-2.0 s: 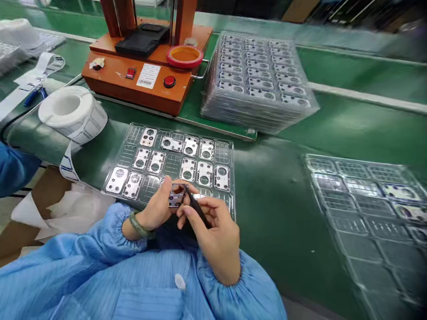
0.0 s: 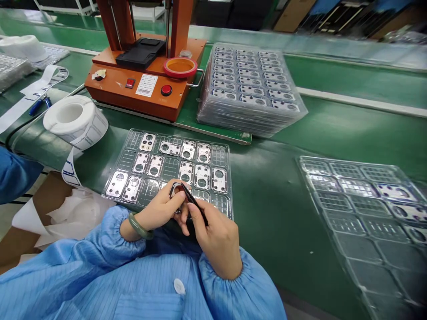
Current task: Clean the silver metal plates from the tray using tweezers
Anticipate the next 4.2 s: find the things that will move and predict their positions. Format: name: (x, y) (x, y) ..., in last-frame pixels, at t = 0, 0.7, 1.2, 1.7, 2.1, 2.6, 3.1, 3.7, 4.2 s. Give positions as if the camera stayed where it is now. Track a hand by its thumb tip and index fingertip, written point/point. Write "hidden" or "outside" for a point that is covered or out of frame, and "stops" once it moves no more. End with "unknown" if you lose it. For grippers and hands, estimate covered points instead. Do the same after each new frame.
black tweezers: (195, 204) (193, 196) (191, 193) (190, 195) (193, 199) (195, 200) (193, 200) (193, 201) (191, 198)
left hand: (188, 191)/(189, 190) (189, 188)/(193, 183) (189, 185)/(192, 181) (190, 188)/(192, 182) (189, 189)/(193, 183) (190, 190)/(191, 183) (190, 190)/(191, 183) (189, 190)/(193, 184) (189, 194)/(193, 187)
right hand: (193, 205)/(189, 204) (198, 203)/(191, 198) (196, 202)/(191, 198) (198, 205)/(193, 201) (194, 206)/(192, 200) (193, 204)/(194, 198) (191, 205)/(196, 197) (192, 205)/(194, 193) (200, 205)/(189, 203)

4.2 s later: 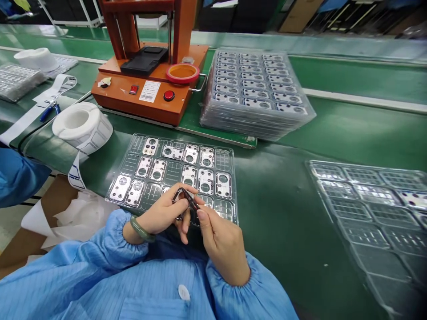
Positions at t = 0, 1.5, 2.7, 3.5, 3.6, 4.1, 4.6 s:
black tweezers: (193, 204) (198, 213) (194, 206) (198, 205) (199, 206) (206, 206) (200, 205)
left hand: (191, 200)/(195, 192) (192, 203)/(194, 199) (191, 203)/(195, 200) (198, 206)/(202, 203) (198, 205)/(201, 201) (197, 198)/(193, 197) (195, 199)/(195, 188)
right hand: (202, 211)/(192, 208) (195, 219)/(198, 207) (205, 214)/(195, 213) (210, 212)/(200, 218) (209, 212)/(200, 215) (212, 212)/(208, 208) (213, 210)/(202, 217)

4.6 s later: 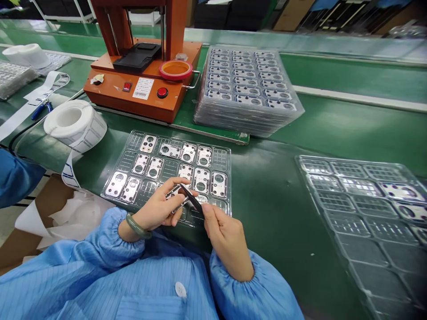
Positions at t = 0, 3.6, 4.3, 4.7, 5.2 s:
black tweezers: (193, 200) (199, 206) (196, 206) (199, 214) (201, 211)
left hand: (188, 194)/(189, 184) (194, 199)/(192, 193) (192, 201)/(191, 196) (191, 202)/(189, 197) (192, 203)/(189, 199)
right hand: (205, 204)/(195, 212) (205, 209)/(199, 215) (208, 213)/(196, 216) (201, 221)/(200, 216) (204, 215)/(205, 212)

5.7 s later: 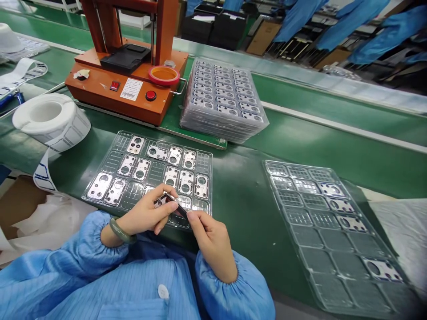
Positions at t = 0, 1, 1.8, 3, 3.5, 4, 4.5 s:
black tweezers: (181, 210) (186, 213) (182, 210) (180, 211) (178, 215) (180, 216) (180, 220)
left hand: (178, 203)/(176, 199) (177, 200)/(176, 195) (178, 200)/(175, 194) (178, 202)/(175, 193) (178, 203)/(174, 194) (177, 201)/(173, 192) (173, 200)/(171, 190)
right hand: (190, 213)/(182, 219) (187, 218)/(184, 215) (186, 213)/(179, 227) (187, 213)/(183, 222) (186, 213)/(183, 230) (179, 217)/(177, 221) (177, 220)/(176, 217)

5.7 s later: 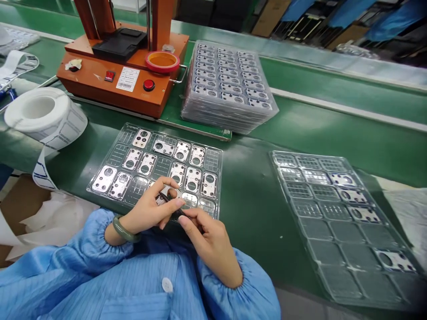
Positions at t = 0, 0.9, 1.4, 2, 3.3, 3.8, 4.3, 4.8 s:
black tweezers: (180, 212) (184, 217) (183, 217) (184, 218) (179, 218) (181, 216) (182, 222) (176, 215)
left hand: (184, 200)/(177, 188) (183, 200)/(177, 185) (182, 199)/(177, 186) (182, 199)/(177, 186) (184, 201)/(178, 187) (183, 200)/(178, 187) (164, 178)/(178, 184) (159, 175)/(179, 187)
right hand: (182, 216)/(179, 222) (184, 218)/(179, 220) (181, 219)/(179, 215) (179, 220)/(178, 216) (184, 213)/(179, 230) (184, 218)/(181, 225) (178, 223)/(178, 218) (182, 215)/(181, 224)

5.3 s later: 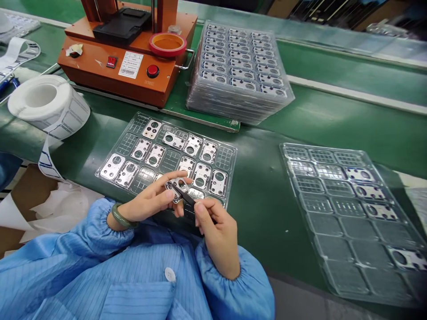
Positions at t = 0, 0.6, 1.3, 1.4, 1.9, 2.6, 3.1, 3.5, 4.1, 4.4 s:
silver metal plate: (176, 190) (174, 198) (171, 198) (171, 198) (170, 197) (171, 196) (171, 197) (171, 201) (171, 199) (170, 197)
black tweezers: (187, 197) (186, 205) (189, 210) (189, 211) (187, 207) (184, 203) (187, 209) (183, 205) (182, 205) (186, 208)
left hand: (175, 192)/(189, 174) (171, 201)/(191, 187) (168, 199)/(180, 192) (168, 199)/(179, 193) (166, 197)/(178, 193) (165, 196)/(178, 191) (164, 194)/(176, 193) (165, 199)/(179, 196) (165, 197)/(176, 195) (165, 194)/(176, 194)
right hand: (196, 203)/(190, 209) (190, 212)/(185, 217) (187, 216)/(191, 208) (188, 218)/(191, 213) (190, 212)/(187, 212) (195, 203)/(184, 219) (183, 213)/(185, 204) (191, 211)/(185, 208) (188, 210)/(184, 211) (187, 215)/(187, 210)

